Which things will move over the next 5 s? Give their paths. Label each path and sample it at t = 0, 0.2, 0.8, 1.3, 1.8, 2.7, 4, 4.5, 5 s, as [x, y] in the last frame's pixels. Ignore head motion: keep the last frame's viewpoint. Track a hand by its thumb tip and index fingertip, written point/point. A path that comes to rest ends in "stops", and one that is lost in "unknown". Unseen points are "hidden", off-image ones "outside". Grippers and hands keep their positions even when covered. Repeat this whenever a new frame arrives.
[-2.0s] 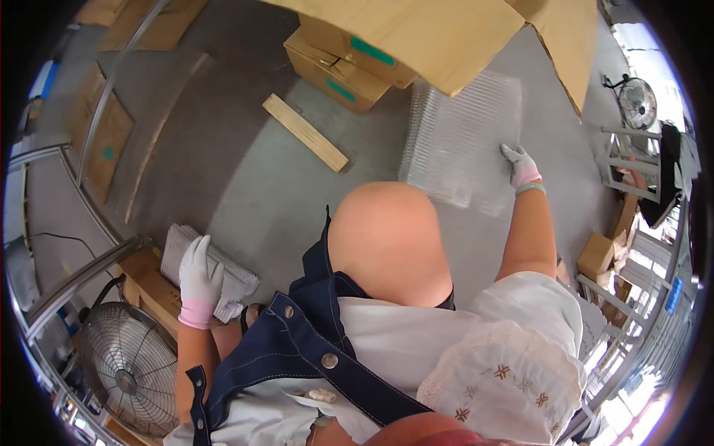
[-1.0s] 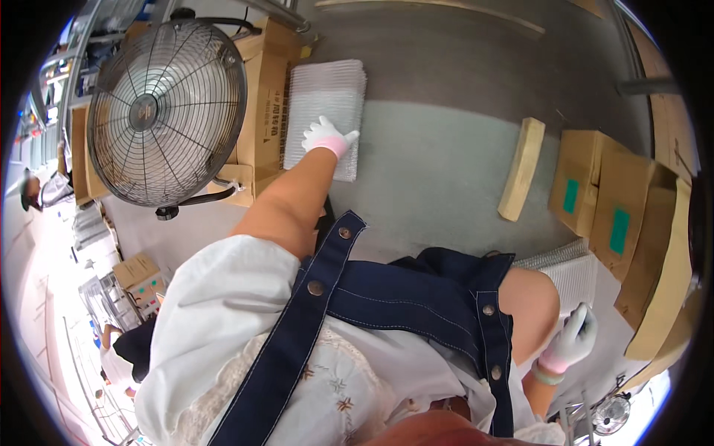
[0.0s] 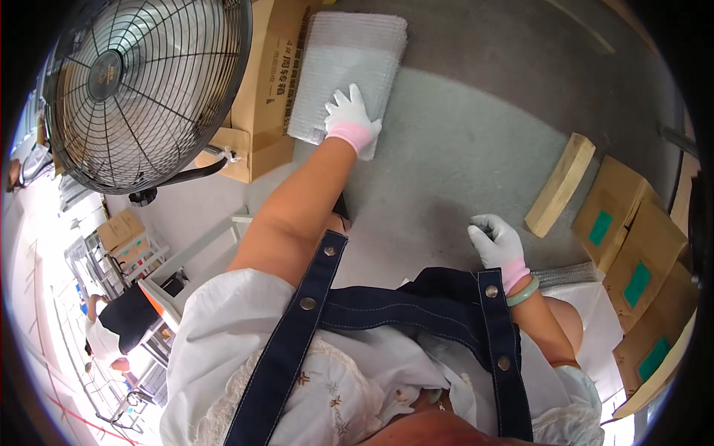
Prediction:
wooden block: [560, 185] [560, 185] [560, 185] [560, 185] [560, 185] [560, 185] [550, 155] [541, 134] [545, 133]
bunch of notched metal mesh sheets: [348, 80] [348, 80] [336, 68] [327, 59] [342, 68] [394, 43] [482, 112] [488, 109] [492, 113]
left hand: [375, 124]/[348, 86] [373, 123]/[346, 87] [342, 116]/[331, 78] [318, 109]/[315, 74] [330, 137]/[324, 108] [331, 133]/[331, 116] [472, 89]/[439, 59] [483, 96]/[454, 62] [498, 96]/[491, 53]
right hand: [471, 230]/[472, 223] [470, 232]/[471, 225] [470, 237]/[471, 227] [415, 186]/[423, 174] [356, 84]/[355, 91] [448, 38]/[437, 42] [531, 176]/[545, 185] [522, 154]/[539, 162] [522, 151]/[552, 152]

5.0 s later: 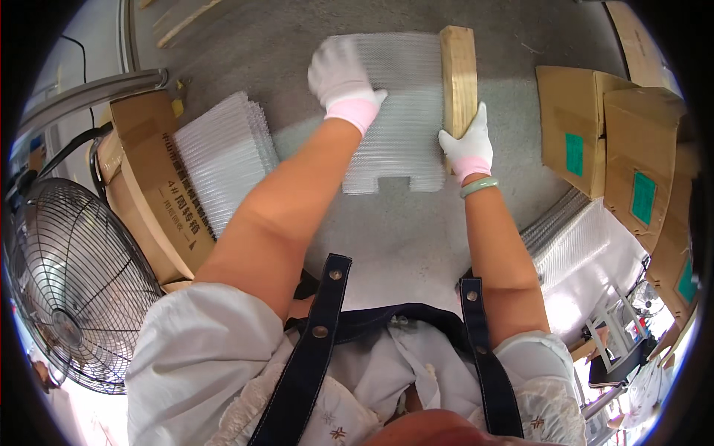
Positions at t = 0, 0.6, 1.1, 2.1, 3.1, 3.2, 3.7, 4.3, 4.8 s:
wooden block: [460, 91] [455, 81] [490, 82] [462, 133] [529, 134] [523, 149] [468, 132] [436, 86] [472, 109]
bunch of notched metal mesh sheets: [390, 111] [388, 112] [386, 113] [393, 119] [405, 143] [399, 137] [379, 137] stops
right hand: [446, 129]/[479, 105] [448, 121]/[468, 85] [463, 125]/[501, 87] [448, 168]/[480, 140] [508, 168]/[539, 146] [500, 184]/[533, 162] [454, 184]/[479, 153] [429, 140]/[443, 108] [450, 160]/[473, 131]

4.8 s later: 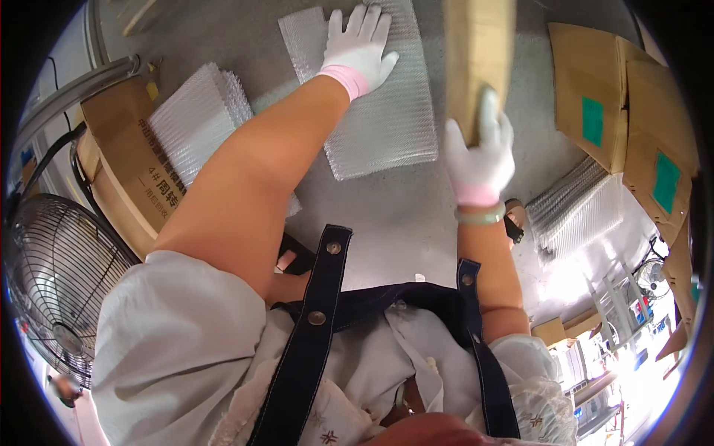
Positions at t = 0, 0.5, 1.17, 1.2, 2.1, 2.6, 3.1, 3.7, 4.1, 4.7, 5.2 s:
wooden block: [480, 65] [443, 98] [529, 149] [529, 148] [505, 88] stops
bunch of notched metal mesh sheets: [370, 93] [366, 100] [386, 107] [399, 115] [395, 131] [413, 152] [413, 150] [405, 158] [470, 224] [595, 316] [560, 211]
left hand: [392, 54]/[383, 15] [394, 53]/[384, 13] [408, 102]/[398, 61] [418, 120]/[420, 75] [365, 130]/[339, 103] [371, 149]/[359, 106] [374, 150]/[349, 118] [366, 167]/[360, 142] [418, 271]/[444, 259] [380, 270]/[435, 242] [412, 241]/[464, 177]
right hand: [455, 121]/[483, 88] [439, 146]/[453, 115] [497, 177]/[533, 165] [501, 180]/[536, 168] [479, 119]/[487, 86] [426, 132]/[406, 99] [436, 195]/[435, 158] [386, 145]/[369, 120] [486, 247]/[478, 227] [604, 318]/[603, 310] [569, 224]/[564, 222]

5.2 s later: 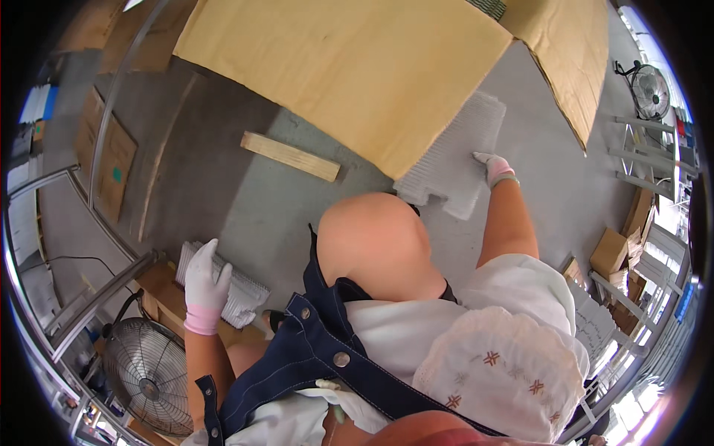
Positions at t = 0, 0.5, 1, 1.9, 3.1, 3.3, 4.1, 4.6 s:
bunch of notched metal mesh sheets: [455, 154] [380, 145] stops
bunch of notched metal mesh sheets: [229, 287] [229, 287] [229, 287] [214, 284] [208, 288] [207, 289] [207, 290] [221, 284]
left hand: [224, 268]/[213, 241] [233, 280]/[220, 292] [237, 271]/[221, 285] [234, 285]/[218, 293] [224, 303]/[211, 300] [223, 301]/[206, 296] [214, 308]/[200, 306] [257, 291]/[246, 291]
right hand: [473, 154]/[475, 156] [435, 163]/[451, 162] [289, 291]/[295, 285] [297, 269]/[302, 257] unknown

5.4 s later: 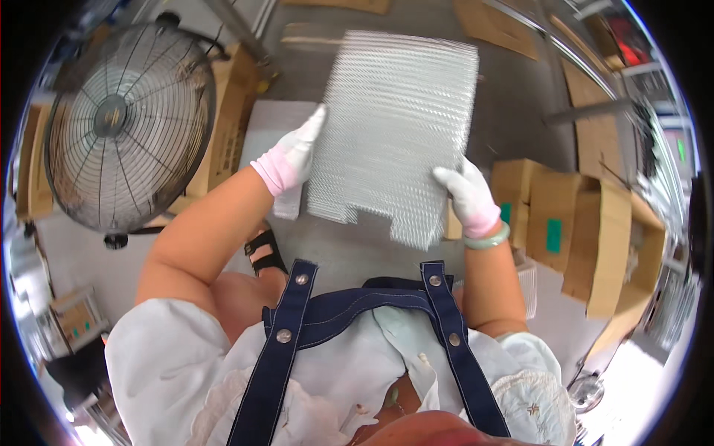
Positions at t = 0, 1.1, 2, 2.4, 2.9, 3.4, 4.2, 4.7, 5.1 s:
wooden block: [453, 221] [453, 221] [450, 183] [441, 171] [442, 164] [442, 152] [456, 166] [427, 184] [428, 187]
bunch of notched metal mesh sheets: [393, 136] [429, 97] [390, 167] stops
left hand: [325, 110]/[341, 120] [374, 111]/[367, 94] [367, 165]/[357, 153] [390, 151]/[365, 131] [398, 161]/[419, 133] unknown
right hand: [441, 166]/[432, 142] [456, 154]/[479, 159] [444, 210]/[464, 206] [427, 184]/[443, 190] [425, 183]/[453, 168] [429, 174]/[452, 155] [432, 186]/[464, 171] [410, 210]/[433, 193] [411, 210]/[436, 198]

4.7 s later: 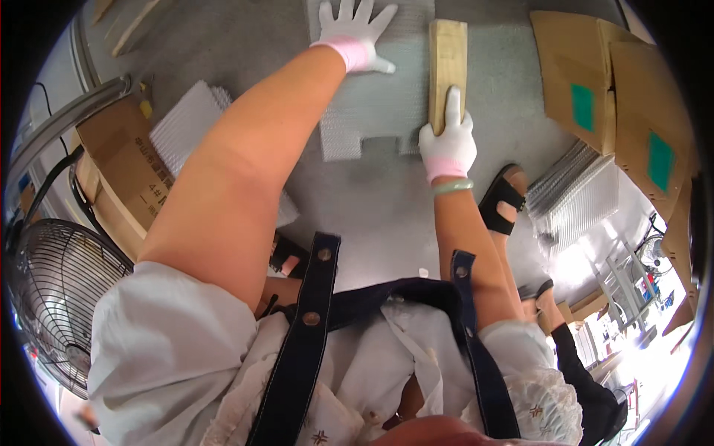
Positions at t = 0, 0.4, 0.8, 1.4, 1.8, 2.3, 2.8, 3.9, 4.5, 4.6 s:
wooden block: [447, 83] [450, 85] [510, 122] [512, 80] [510, 116] [450, 78] [482, 43] [448, 117] [477, 98] [469, 62]
bunch of notched metal mesh sheets: [371, 70] [372, 70] [382, 90] [378, 85] [380, 83] [373, 101] [371, 102] [372, 110] [364, 120] [365, 117]
right hand: [437, 129]/[461, 91] [438, 126]/[468, 93] [485, 144]/[530, 125] [488, 110]/[521, 80] [492, 132]/[532, 118] [440, 118]/[464, 79] [452, 95]/[481, 54] [442, 160]/[463, 132] [472, 141]/[502, 107] [464, 123]/[484, 85]

